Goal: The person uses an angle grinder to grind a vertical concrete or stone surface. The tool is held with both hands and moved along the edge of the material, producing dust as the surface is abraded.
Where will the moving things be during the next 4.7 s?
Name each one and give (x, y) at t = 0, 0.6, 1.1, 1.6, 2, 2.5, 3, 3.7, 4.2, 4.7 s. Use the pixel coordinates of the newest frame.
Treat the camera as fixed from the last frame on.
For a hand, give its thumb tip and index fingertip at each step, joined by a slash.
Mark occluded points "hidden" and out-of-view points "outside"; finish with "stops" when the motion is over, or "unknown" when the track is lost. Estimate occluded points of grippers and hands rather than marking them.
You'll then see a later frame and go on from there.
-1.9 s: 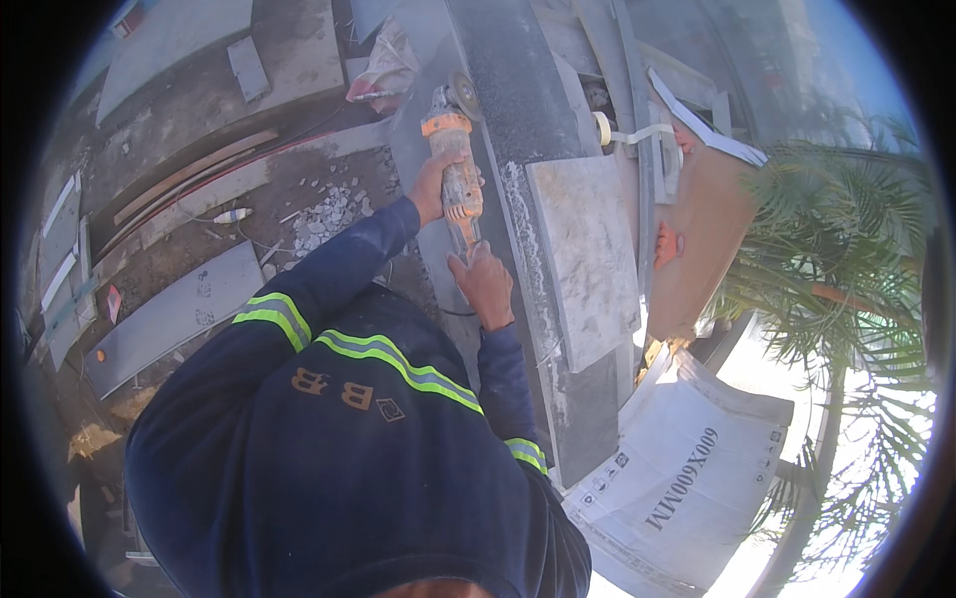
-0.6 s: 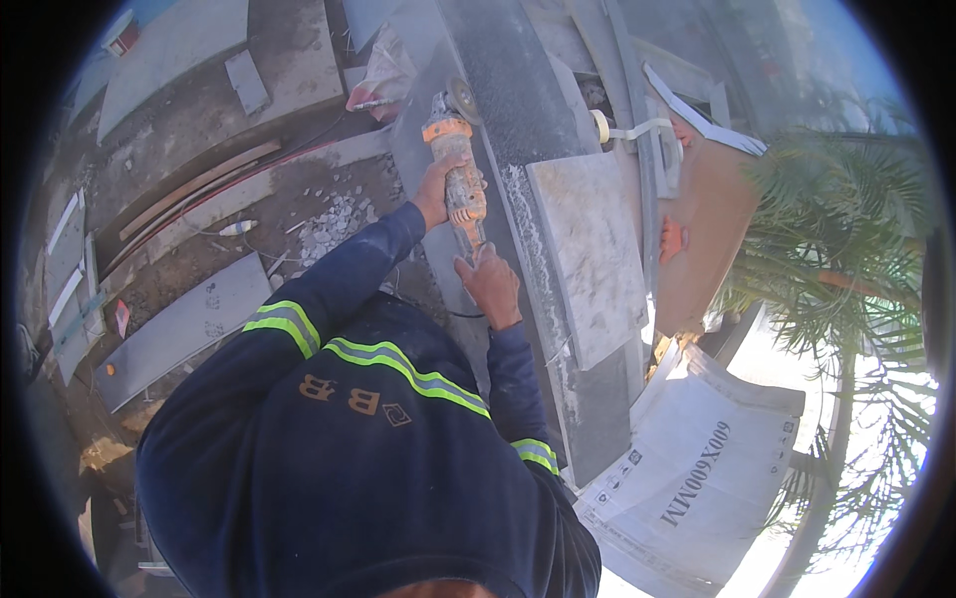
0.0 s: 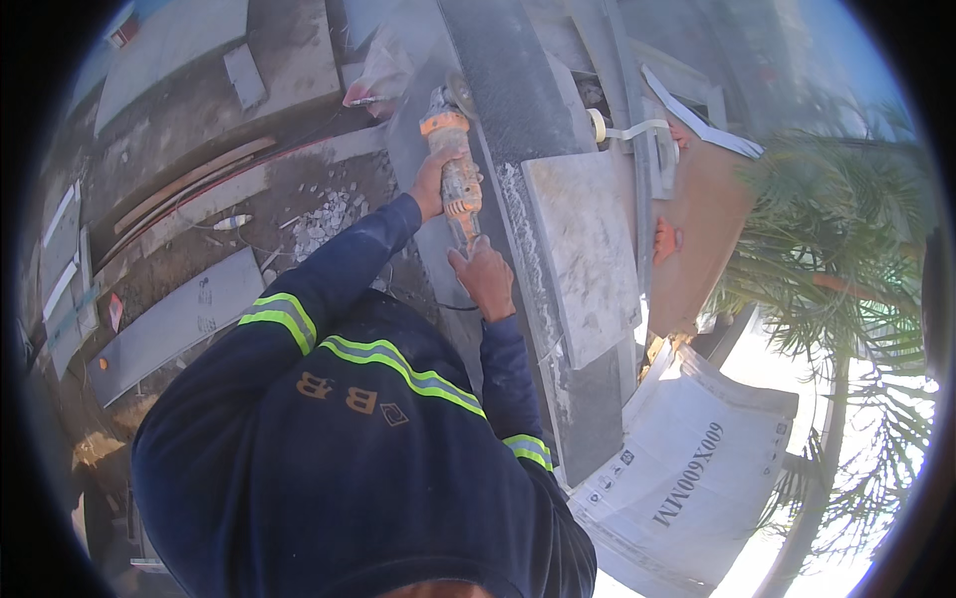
right hand: (452, 254)/(477, 251) (454, 262)/(479, 257) (452, 255)/(479, 254) (453, 266)/(479, 263) (453, 254)/(479, 252) (451, 267)/(477, 267) (454, 258)/(480, 257) (452, 273)/(478, 273) stops

